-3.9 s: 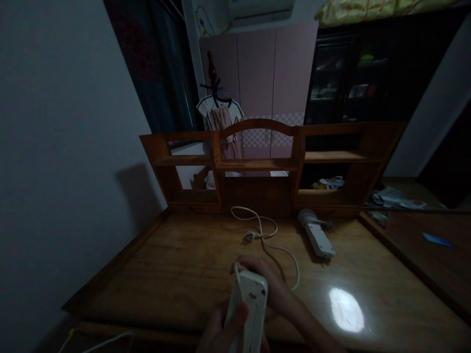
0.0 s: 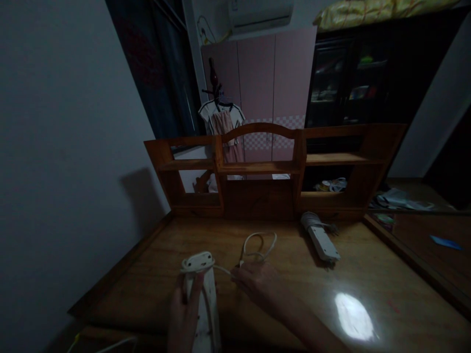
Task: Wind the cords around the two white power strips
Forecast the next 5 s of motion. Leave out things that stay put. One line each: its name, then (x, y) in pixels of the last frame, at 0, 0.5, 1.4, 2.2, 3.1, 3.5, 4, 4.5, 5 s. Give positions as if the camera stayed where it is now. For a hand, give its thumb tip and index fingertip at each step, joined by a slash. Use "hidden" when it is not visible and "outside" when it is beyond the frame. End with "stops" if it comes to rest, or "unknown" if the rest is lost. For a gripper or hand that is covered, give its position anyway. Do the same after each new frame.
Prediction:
white power strip with cord: (202, 304) (203, 305) (215, 307) (220, 305) (220, 303) (219, 306) (217, 308) (242, 321) (247, 322)
right hand: (239, 279)/(236, 280) (240, 288)/(219, 266) (247, 283)/(221, 269) (254, 287)/(225, 267) (263, 284)/(233, 265) (263, 273)/(245, 255) (264, 275)/(248, 258) (266, 281)/(239, 252) (258, 289)/(238, 282)

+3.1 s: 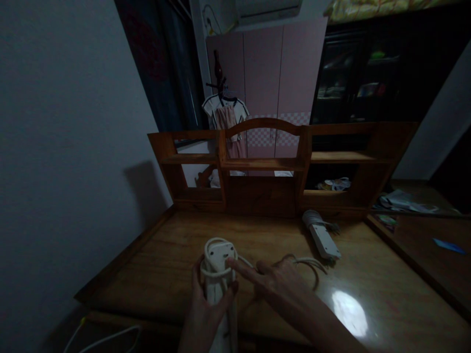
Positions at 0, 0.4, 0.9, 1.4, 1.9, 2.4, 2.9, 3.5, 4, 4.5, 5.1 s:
white power strip with cord: (222, 295) (220, 297) (218, 299) (243, 313) (247, 314) (239, 310) (222, 291) (230, 279) (253, 279) (259, 293) (266, 304)
left hand: (232, 275)/(207, 255) (230, 276)/(227, 274) (210, 269)/(227, 277) (234, 295)/(238, 291) (242, 303)/(243, 293) (233, 287)/(239, 280) (219, 260)/(225, 258) (236, 258)/(231, 254) (268, 291)/(260, 264) unknown
right hand: (263, 278)/(235, 259) (264, 268)/(247, 250) (265, 270)/(250, 253) (267, 275)/(242, 246) (259, 283)/(240, 275) (258, 269)/(249, 273) (257, 273)/(252, 260) (265, 285)/(256, 282) (267, 280)/(266, 283) (273, 287)/(271, 278) (254, 263)/(260, 265)

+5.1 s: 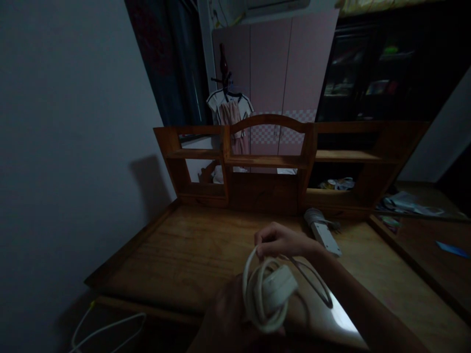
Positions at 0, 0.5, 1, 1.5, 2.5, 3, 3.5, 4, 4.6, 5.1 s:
white power strip with cord: (266, 295) (247, 278) (235, 276) (219, 265) (188, 244) (244, 281) (268, 299) (260, 285) (239, 266) (236, 288)
left hand: (269, 322)/(259, 279) (253, 287)/(234, 256) (246, 261)/(225, 240) unknown
right hand: (256, 256)/(262, 258) (251, 248)/(260, 263) (257, 253)/(258, 259) (279, 269)/(271, 263) (238, 278)/(243, 281) (248, 270)/(254, 271) (262, 269)/(269, 263) (265, 252)/(275, 260) (263, 251)/(267, 266) (247, 266)/(249, 256)

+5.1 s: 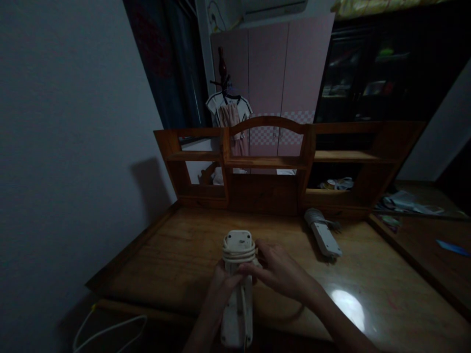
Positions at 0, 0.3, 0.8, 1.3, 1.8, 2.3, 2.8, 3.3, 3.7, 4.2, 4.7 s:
white power strip with cord: (238, 288) (242, 290) (251, 285) (250, 285) (252, 283) (250, 274) (215, 256) (247, 291) (269, 315) (238, 269) (231, 260)
left hand: (251, 265)/(249, 255) (254, 273)/(253, 257) (235, 250)/(262, 258) (237, 243)/(266, 256) (239, 247)/(268, 264) (262, 281)/(254, 267) (225, 262)/(210, 250) (229, 317)/(242, 285) (249, 341)/(259, 304) (249, 278)/(245, 269) (240, 266)/(226, 251)
right hand: (248, 266)/(250, 257) (248, 262)/(252, 256) (255, 256)/(261, 252) (259, 256)/(261, 251) (261, 250)/(261, 249) (261, 242)/(261, 246) (263, 255)/(265, 263) (263, 270)/(262, 265) (267, 269)/(260, 265) (259, 248)/(257, 256) (266, 251)/(268, 258)

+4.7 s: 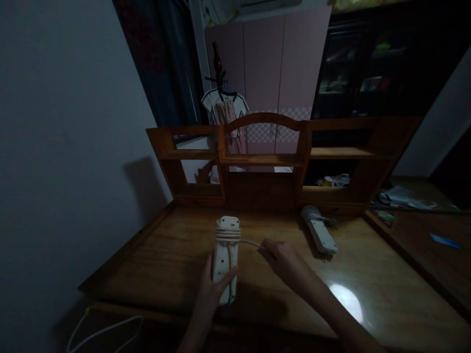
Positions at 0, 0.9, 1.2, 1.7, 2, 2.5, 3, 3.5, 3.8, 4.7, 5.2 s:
white power strip with cord: (227, 259) (238, 276) (246, 279) (248, 281) (246, 281) (237, 284) (254, 278) (267, 271) (272, 270) (263, 274) (267, 262)
left hand: (236, 265)/(222, 251) (243, 279)/(226, 257) (251, 290)/(233, 261) (254, 289)/(233, 258) (252, 284)/(230, 258) (243, 285)/(228, 258) (259, 295)/(240, 258) (269, 298)/(248, 248) (276, 295)/(254, 244) (267, 279)/(249, 246) (267, 281)/(257, 245)
right hand: (262, 250)/(264, 256) (259, 271)/(266, 269) (261, 268)/(274, 266) (266, 262)/(279, 274) (273, 263)/(287, 269) (290, 251)/(304, 261) (297, 260)/(301, 262) (300, 268)/(293, 259) (291, 275)/(306, 279) (293, 264)/(304, 276) (300, 266)/(296, 270)

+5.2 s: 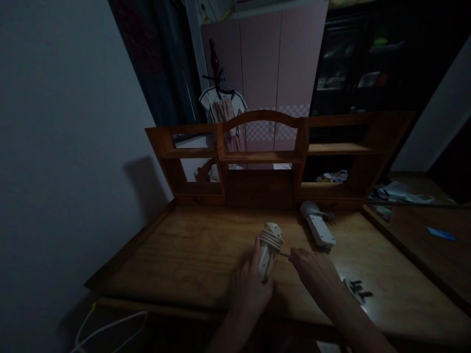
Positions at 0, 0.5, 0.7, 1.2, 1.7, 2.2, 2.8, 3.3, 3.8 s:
white power strip with cord: (267, 255) (286, 273) (286, 271) (294, 309) (288, 282) (267, 264) (271, 263) (281, 265) (280, 269)
left hand: (267, 273)/(257, 239) (275, 292)/(282, 266) (272, 287)/(280, 265) (281, 339)/(282, 312) (285, 332)/(281, 273) (268, 262)/(268, 249) (274, 266)/(268, 246) (288, 269)/(276, 248) (287, 270)/(272, 251)

